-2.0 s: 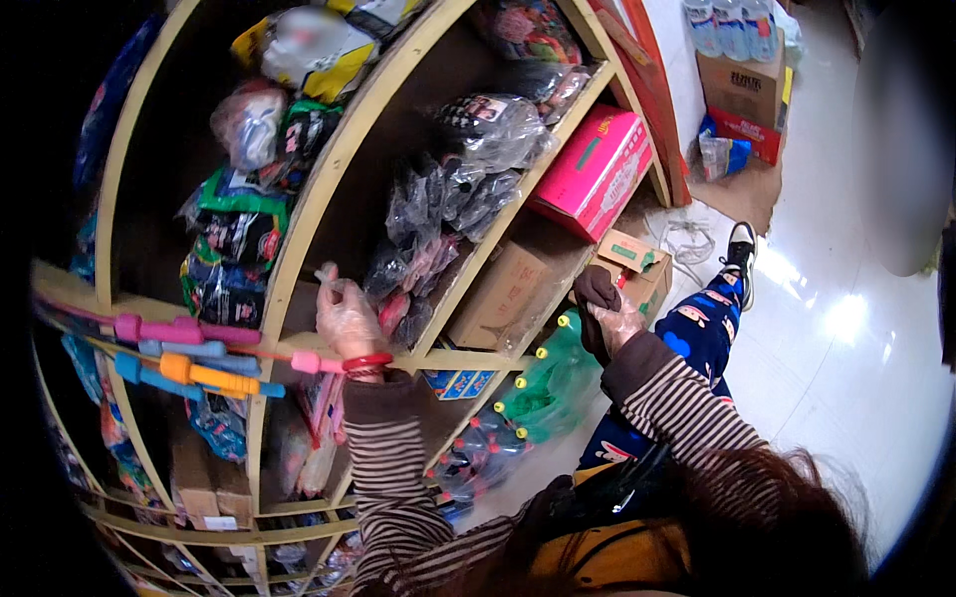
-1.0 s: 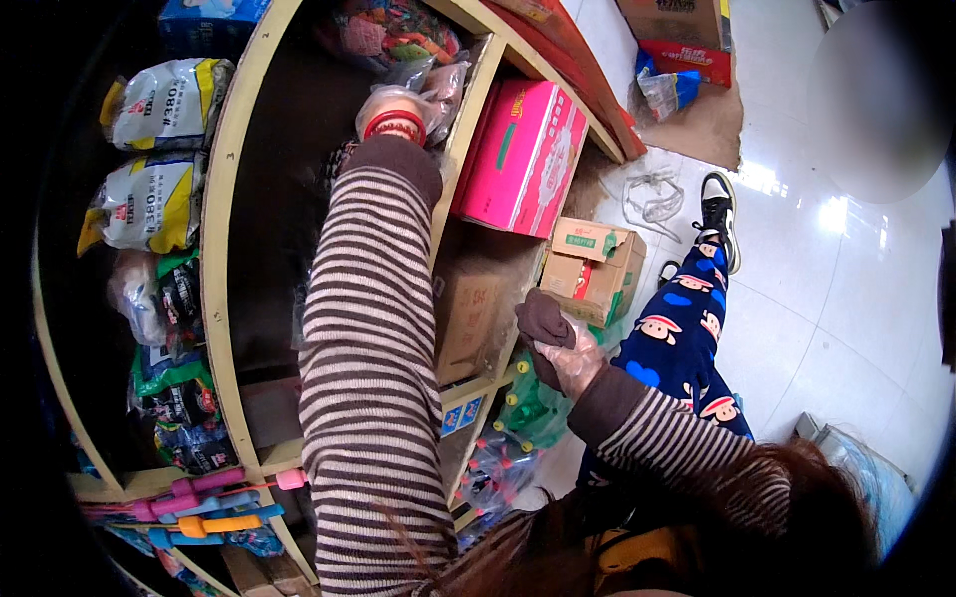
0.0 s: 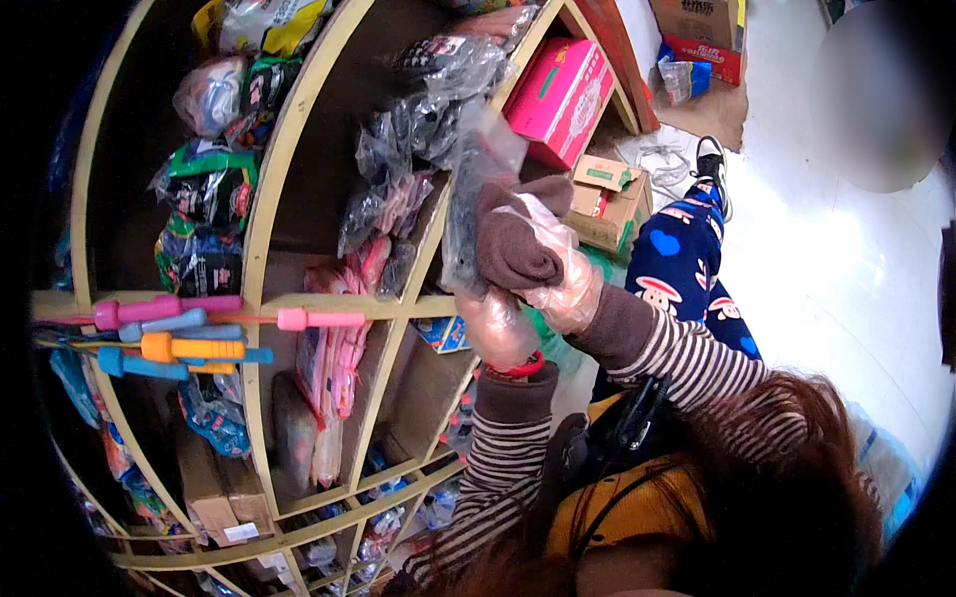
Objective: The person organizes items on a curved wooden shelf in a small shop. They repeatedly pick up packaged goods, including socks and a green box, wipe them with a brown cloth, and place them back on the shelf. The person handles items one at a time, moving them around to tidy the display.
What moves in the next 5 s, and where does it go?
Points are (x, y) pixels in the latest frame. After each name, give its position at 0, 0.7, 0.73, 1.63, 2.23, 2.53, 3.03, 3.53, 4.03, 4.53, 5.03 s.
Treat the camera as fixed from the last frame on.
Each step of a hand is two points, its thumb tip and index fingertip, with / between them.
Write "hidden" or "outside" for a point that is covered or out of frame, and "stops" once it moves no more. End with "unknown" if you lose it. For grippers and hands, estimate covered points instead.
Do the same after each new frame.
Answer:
brown cloth: (514, 239) (490, 206) (491, 204) (493, 278) (492, 239) (536, 227) (581, 205) (585, 208) (582, 207) (574, 216) (590, 194)
black gloves in clear packet: (475, 187) (467, 293) (458, 295) (394, 211) (466, 245) (388, 214) (354, 189) (355, 206) stops
orange gloves in clear packet: (490, 24) (490, 24) (490, 24) (490, 24) (490, 24) (490, 24) (490, 24) (490, 24) (504, 16) (464, 19) (421, 53)
left hand: (482, 261)/(477, 226) (470, 347)/(462, 328) (471, 349)/(460, 331) (453, 325)/(442, 283) (502, 322)/(479, 282) (408, 287)/(396, 249) (324, 198)/(324, 191) (331, 201)/(305, 183) (538, 39)/(520, 30) (476, 13)/(465, 18) (390, 90)/(407, 93)
right hand: (509, 293)/(505, 209) (481, 236)/(467, 213) (487, 225)/(472, 210) (497, 317)/(482, 260) (504, 278)/(482, 229) (545, 255)/(527, 209) (582, 217)/(576, 187) (582, 217)/(580, 193) (582, 210)/(580, 197) (572, 219)/(572, 210) (593, 193)/(594, 182)

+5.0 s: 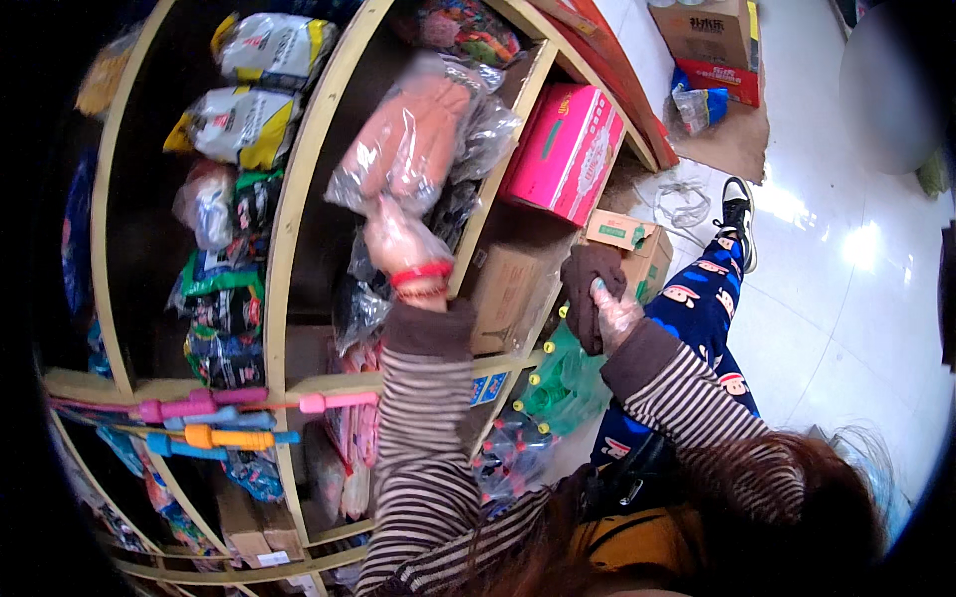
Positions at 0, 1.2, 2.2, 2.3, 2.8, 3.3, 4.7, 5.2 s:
brown cloth: (590, 279) (490, 320) (501, 373) (511, 370) (535, 305) (584, 248) (603, 260) (602, 261)
orange gloves in clear packet: (408, 142) (486, 392) (445, 350) (467, 333) (490, 387) (430, 310) (501, 73) (493, 83)
left hand: (378, 197)/(396, 195) (478, 447)/(475, 416) (528, 427)/(447, 367) (521, 411)/(470, 363) (467, 432)/(472, 382) (391, 400)/(408, 352) (504, 113)/(470, 70) (521, 88)/(523, 48)
right hand: (592, 282)/(596, 263) (487, 356)/(486, 302) (510, 414)/(502, 347) (506, 405)/(500, 344) (530, 337)/(528, 290) (572, 259)/(568, 234) (595, 265)/(602, 247) (596, 268)/(598, 250)

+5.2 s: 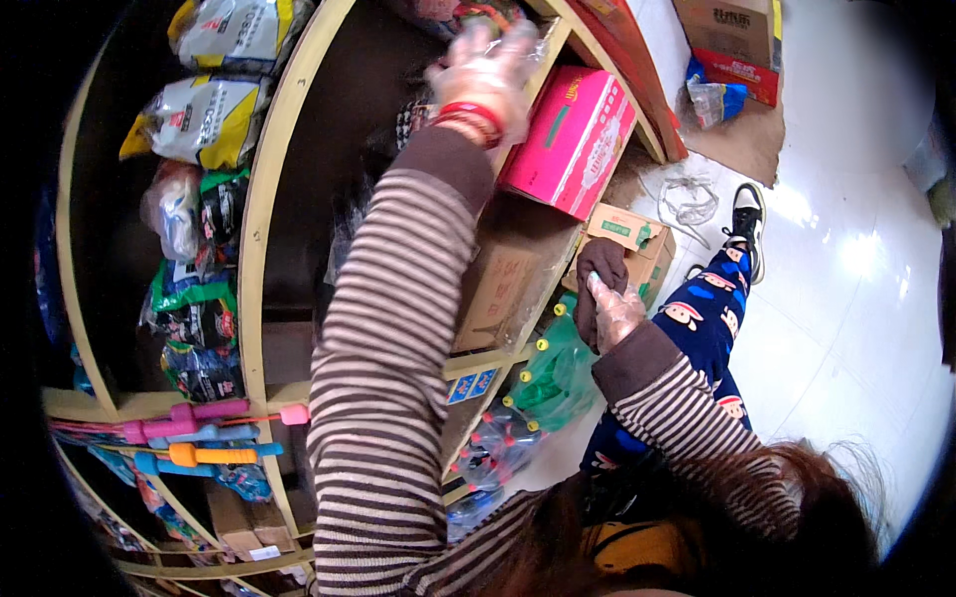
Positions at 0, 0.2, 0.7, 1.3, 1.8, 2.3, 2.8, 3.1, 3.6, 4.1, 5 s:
black gloves in clear packet: (340, 318) (340, 318) (348, 314) (356, 309) (315, 320) (359, 201) (447, 105) (439, 44) (453, 34) (461, 50) (437, 58)
left hand: (516, 75)/(521, 29) (503, 110)/(502, 78) (381, 303)/(335, 284) (383, 320)/(330, 287) (340, 339)/(300, 327) (382, 267)/(338, 222) (448, 159)/(425, 110) (465, 64)/(433, 57) (502, 91)/(482, 22) (495, 95)/(482, 41) (526, 36)/(505, 4)
right hand: (592, 279)/(595, 257) (590, 285)/(597, 264) (601, 271)/(602, 262) (600, 272)/(601, 253) (594, 278)/(603, 255) (585, 283)/(593, 262) (581, 284)/(586, 264) stops

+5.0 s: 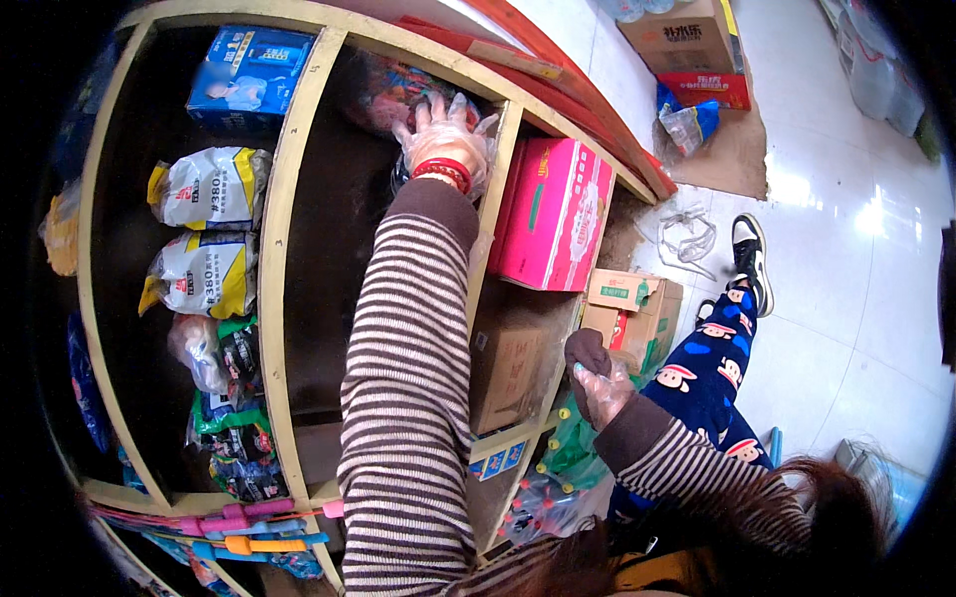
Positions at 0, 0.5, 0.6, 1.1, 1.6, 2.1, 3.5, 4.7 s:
brown cloth: (586, 355) (585, 356) (586, 355) (587, 354) (594, 352) (610, 342) (607, 342) hidden
black gloves in clear packet: (406, 167) (417, 161) (419, 160) (429, 154) stops
dark gloves in clear packet: (369, 367) (369, 367) (369, 367) (369, 367) (369, 367) (385, 331) (352, 210) (382, 252)
left hand: (484, 126)/(458, 95) (470, 138)/(445, 109) (465, 137)/(431, 107) (460, 162)/(431, 125) (424, 350)/(408, 317) (418, 347)/(358, 335) (355, 217)/(346, 222) (242, 437)/(205, 444)
right hand: (577, 369)/(580, 346) (575, 372)/(580, 345) (576, 371)/(578, 342) (577, 369)/(578, 351) (582, 362)/(591, 337) (602, 347)/(606, 336) (602, 353)/(602, 328) unknown

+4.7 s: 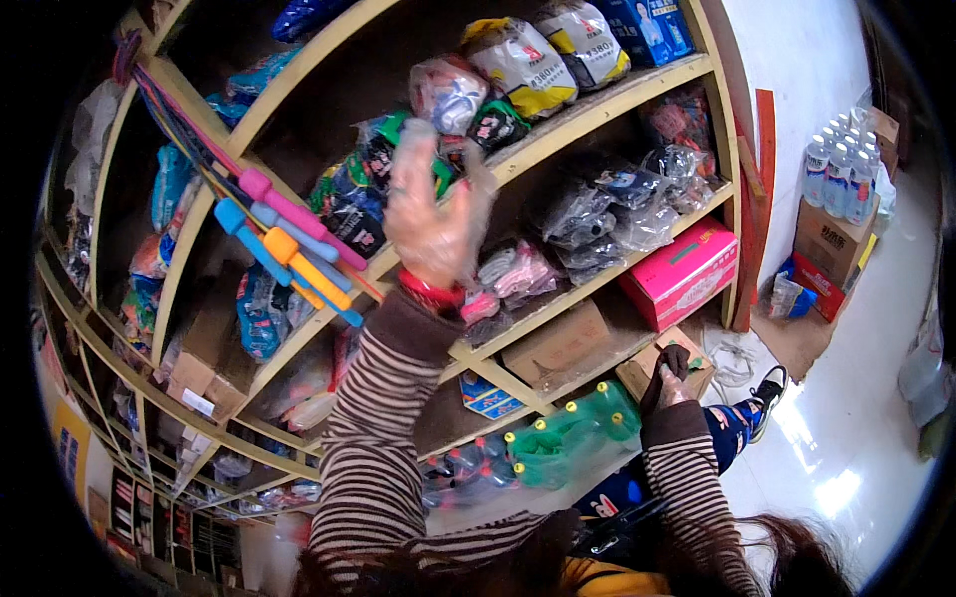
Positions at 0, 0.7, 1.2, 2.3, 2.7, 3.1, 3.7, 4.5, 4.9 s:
brown cloth: hidden hidden hidden (365, 137) (363, 135) (370, 130) (447, 152) (589, 396) (548, 398)
green and blue pack of work gloves: (391, 149) (391, 149) (409, 164) (375, 179) (382, 195) (395, 191) (368, 169) (373, 203) (515, 337)
left hand: (469, 168)/(435, 135) (464, 79)/(430, 66) (394, 107)/(368, 135) (446, 197)/(407, 165) (438, 184)/(409, 170) (462, 214)/(413, 185) (445, 213)/(394, 180) (359, 245)/(332, 220) (455, 405)/(438, 374)

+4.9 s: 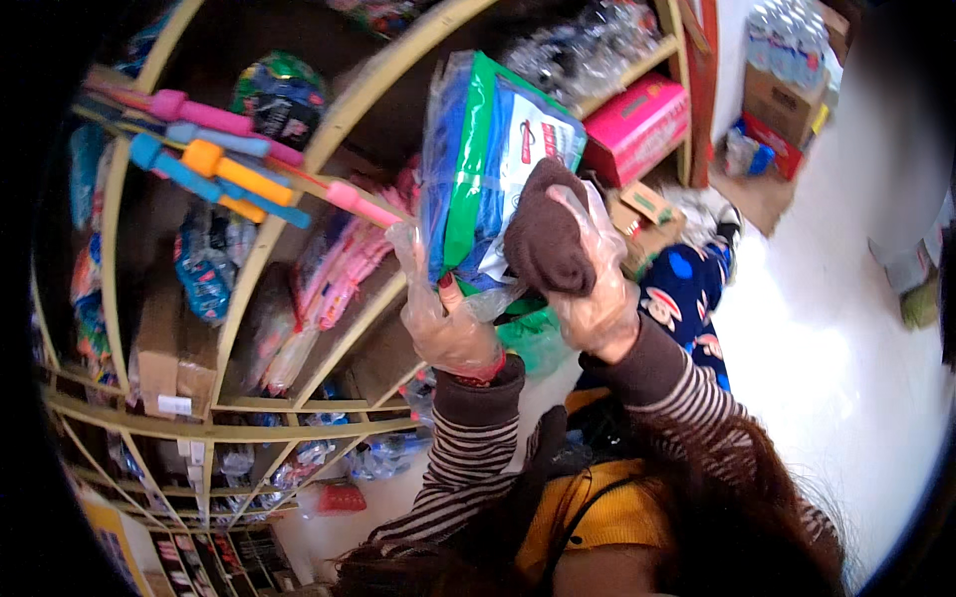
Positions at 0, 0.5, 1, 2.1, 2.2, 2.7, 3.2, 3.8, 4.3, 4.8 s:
brown cloth: (547, 231) (518, 271) (645, 179) (649, 202) (640, 208) (592, 231) (638, 209) (593, 301) (620, 219) (609, 190)
green and blue pack of work gloves: (493, 167) (522, 213) (529, 267) (521, 260) (519, 262) (490, 239) (523, 225) (528, 219) (509, 202) (451, 222)
left hand: (439, 264)/(410, 236) (463, 295)/(452, 263) (433, 304)/(445, 281) (469, 314)/(464, 276) (471, 307)/(463, 277) (515, 322)/(474, 288) (500, 320)/(440, 257) (503, 319)/(425, 250) (462, 293)/(429, 261) (426, 279)/(375, 241)
right hand: (542, 271)/(556, 190) (536, 310)/(519, 234) (634, 182)/(642, 160) (628, 217)/(630, 176) (613, 227)/(615, 183) (582, 264)/(568, 214) (642, 212)/(603, 199) (619, 218)/(566, 215) (640, 194)/(600, 183) (594, 227)/(593, 190)

